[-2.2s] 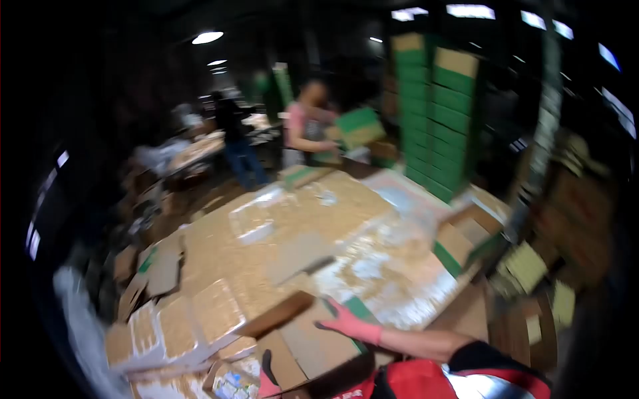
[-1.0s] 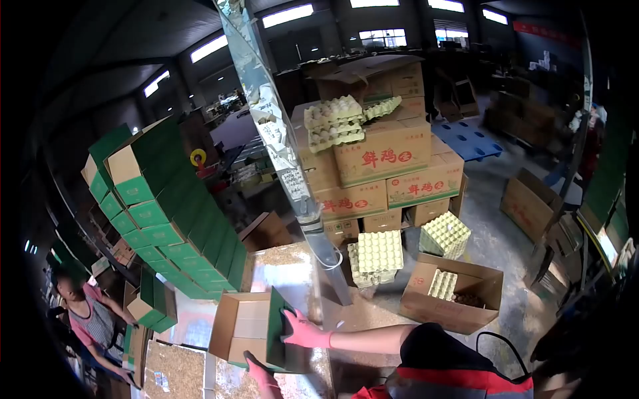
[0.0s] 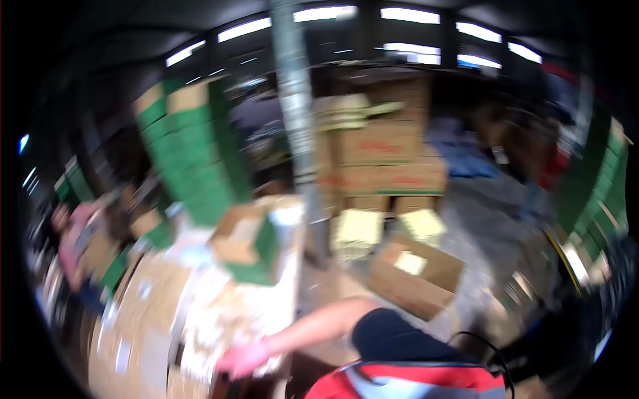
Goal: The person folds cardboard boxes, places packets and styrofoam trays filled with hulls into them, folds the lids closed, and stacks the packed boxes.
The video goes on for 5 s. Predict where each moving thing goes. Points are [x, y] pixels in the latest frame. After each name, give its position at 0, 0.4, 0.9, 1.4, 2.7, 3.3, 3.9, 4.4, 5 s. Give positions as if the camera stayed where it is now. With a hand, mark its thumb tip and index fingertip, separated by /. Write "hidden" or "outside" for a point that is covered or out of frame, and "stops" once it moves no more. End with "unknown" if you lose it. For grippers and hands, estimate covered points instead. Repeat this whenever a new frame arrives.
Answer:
foam tray of hulls: hidden hidden hidden [132, 335] outside [155, 366] outside outside outside
left hand: outside/[181, 391] outside outside outside outside outside outside outside unknown
right hand: [238, 379]/[224, 371] [182, 392]/[169, 377] [159, 379]/[151, 375] outside [196, 394]/[201, 378] [160, 351]/[155, 346] [190, 398]/[189, 394] outside unknown

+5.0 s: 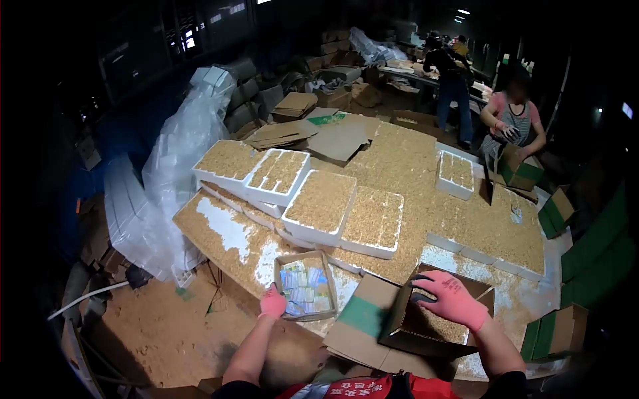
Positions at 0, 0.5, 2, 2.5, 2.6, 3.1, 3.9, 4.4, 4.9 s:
green and brown cardboard box: [439, 314] [418, 292] [439, 289] [477, 352] [477, 352] [437, 314] [447, 313] [458, 315] [436, 317]
small carton of packets: [306, 286] [256, 255] [309, 292] stops
cardboard sheet: hidden hidden [410, 160] [459, 330] [453, 319] [434, 319] stops
small packet: hidden hidden hidden hidden hidden hidden hidden [429, 277] [430, 322]
left hand: [286, 295]/[273, 286] [233, 237]/[216, 225] [406, 143]/[412, 137] [421, 307]/[436, 314] [422, 299]/[426, 304] [359, 270]/[361, 249] [305, 297]/[295, 288] [408, 292]/[414, 278] [415, 318]/[408, 300]
right hand: [419, 301]/[416, 286] [377, 264]/[374, 250] [406, 328]/[418, 310] [504, 351]/[516, 335] [491, 339]/[504, 318] [438, 345]/[453, 312] [468, 332]/[472, 312] [498, 317]/[505, 300] [459, 324]/[462, 314]

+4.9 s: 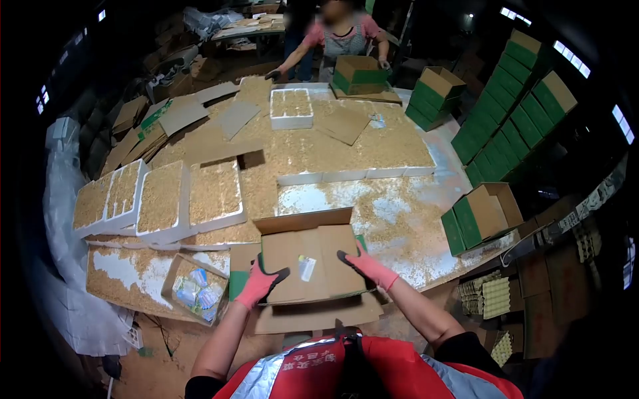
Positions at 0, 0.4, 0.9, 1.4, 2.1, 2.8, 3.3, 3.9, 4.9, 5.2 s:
green and brown cardboard box: [312, 259] [401, 226] [504, 199] [501, 205] stops
green and brown cardboard box: [315, 314] [315, 314] hidden hidden [311, 293] [369, 274] [321, 304] [306, 296] [286, 287] [304, 262]
cardboard sheet: [315, 261] [393, 224] hidden hidden hidden hidden hidden hidden hidden hidden
small packet: [307, 267] [390, 235] hidden hidden hidden hidden hidden hidden hidden hidden
left hand: [285, 271]/[271, 255] [378, 236]/[396, 241] [499, 196]/[494, 200] [479, 200]/[471, 201] [244, 311]/[229, 302] [345, 327]/[365, 308] [311, 281]/[300, 258] [328, 313]/[295, 277] [241, 306]/[223, 288] [247, 293]/[235, 269]
right hand: [341, 256]/[344, 243] [470, 208]/[456, 203] [519, 233]/[515, 237] [529, 217]/[530, 216] [372, 325]/[354, 313] [342, 230]/[326, 208] [354, 270]/[342, 260] [320, 233]/[326, 201] [241, 238]/[241, 224] [173, 215]/[192, 209]

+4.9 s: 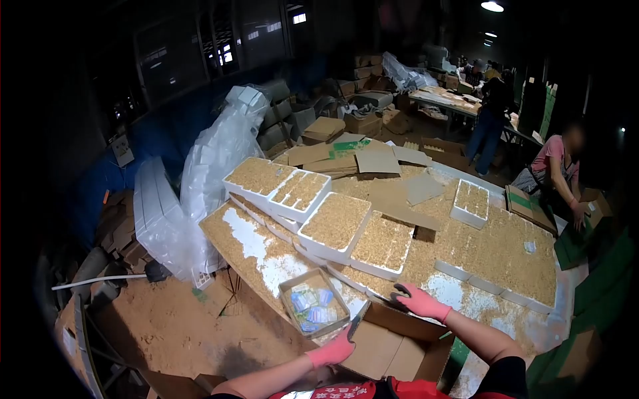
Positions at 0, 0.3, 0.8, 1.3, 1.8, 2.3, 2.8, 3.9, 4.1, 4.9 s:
green and brown cardboard box: [399, 349] [424, 339] [421, 360] [411, 365] [413, 321] [411, 319] [416, 320] [412, 319] [412, 319] [535, 346]
foam tray of hulls: [335, 221] [335, 221] [411, 293] [444, 336] [410, 318] [404, 312] hidden hidden hidden hidden
cardboard sheet: [404, 209] [404, 209] [404, 209] [404, 209] [404, 209] [413, 214] [413, 324] [402, 320] [410, 322] [532, 326]
small packet: hidden hidden hidden hidden hidden hidden hidden [376, 274] [395, 329] [490, 316]
left hand: [355, 342]/[349, 320] [363, 335]/[367, 313] [373, 322]/[379, 313] [386, 313]/[389, 305] [381, 294]/[379, 290] [412, 236]/[413, 227] [392, 348]/[406, 343] [364, 297]/[369, 287] [359, 290]/[366, 276] [510, 334]/[522, 345]
right hand: [396, 295]/[399, 284] [338, 239]/[357, 245] [462, 309]/[456, 296] [491, 312]/[481, 317] [446, 315]/[447, 301] [398, 338]/[405, 329] [462, 339]/[468, 324] [404, 349]/[404, 325] [481, 339]/[491, 325] unknown

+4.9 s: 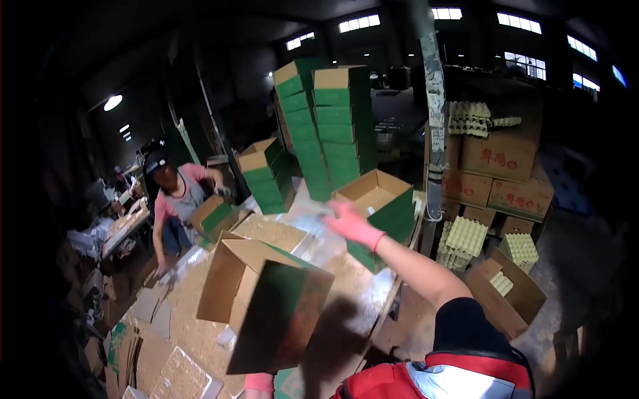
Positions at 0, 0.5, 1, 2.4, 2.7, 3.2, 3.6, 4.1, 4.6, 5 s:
green and brown cardboard box: [262, 304] [366, 186] [370, 201] [367, 185] stops
green and brown cardboard box: outside outside outside [277, 382] [292, 361] [279, 383] [284, 389] [260, 387] [294, 378] [268, 363]
cardboard sheet: [243, 304] [368, 180] [372, 193] [367, 178] [367, 178] [367, 178] [367, 178] [367, 178] [367, 178] hidden
left hand: [243, 327]/[267, 311] [348, 192]/[360, 197] [359, 237]/[355, 242] [282, 392]/[255, 375] [295, 388]/[295, 370] [268, 387]/[249, 373] [260, 397]/[233, 384] outside outside [258, 384]/[249, 391]
right hand: [326, 217]/[327, 205] [411, 195]/[404, 200] [411, 217]/[402, 219] [280, 365]/[259, 349] [241, 356]/[220, 357] [275, 365]/[269, 360] [263, 369]/[251, 351] [263, 389]/[260, 375] [280, 349]/[260, 334] [309, 227]/[317, 226]

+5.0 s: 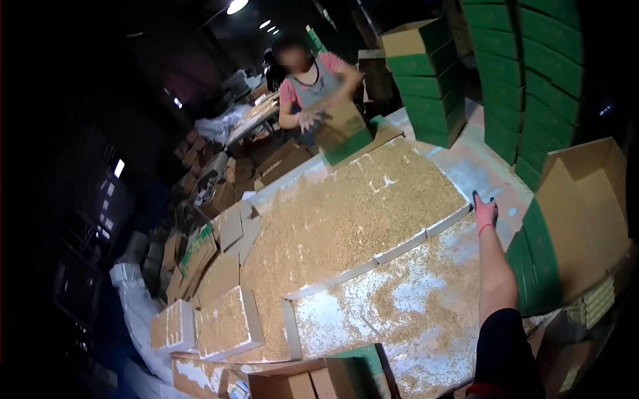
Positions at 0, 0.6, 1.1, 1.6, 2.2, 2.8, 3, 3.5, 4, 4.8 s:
green and brown cardboard box: [300, 382] [300, 382] [289, 394] outside [293, 392] [284, 394] [282, 396] [303, 392] [303, 392] outside
foam tray of hulls: [439, 199] [451, 232] outside outside outside [249, 389] [251, 395] hidden hidden hidden
cardboard sheet: [220, 279] [220, 279] [220, 279] [220, 279] [220, 279] [218, 269] [206, 291] [273, 398] [287, 397] outside
left hand: outside/[260, 395] [266, 392]/[265, 384] [251, 383]/[265, 380] [239, 397]/[249, 393] [198, 330]/[199, 325] [209, 281]/[207, 278] [195, 315]/[188, 306] outside [239, 393]/[228, 387] [229, 395]/[229, 396]
right hand: [471, 195]/[482, 197] [481, 248]/[487, 238] outside/[327, 395] [292, 392]/[296, 381] outside/[291, 389] [264, 398]/[268, 388] [263, 389]/[260, 377] outside outside/[274, 398] outside

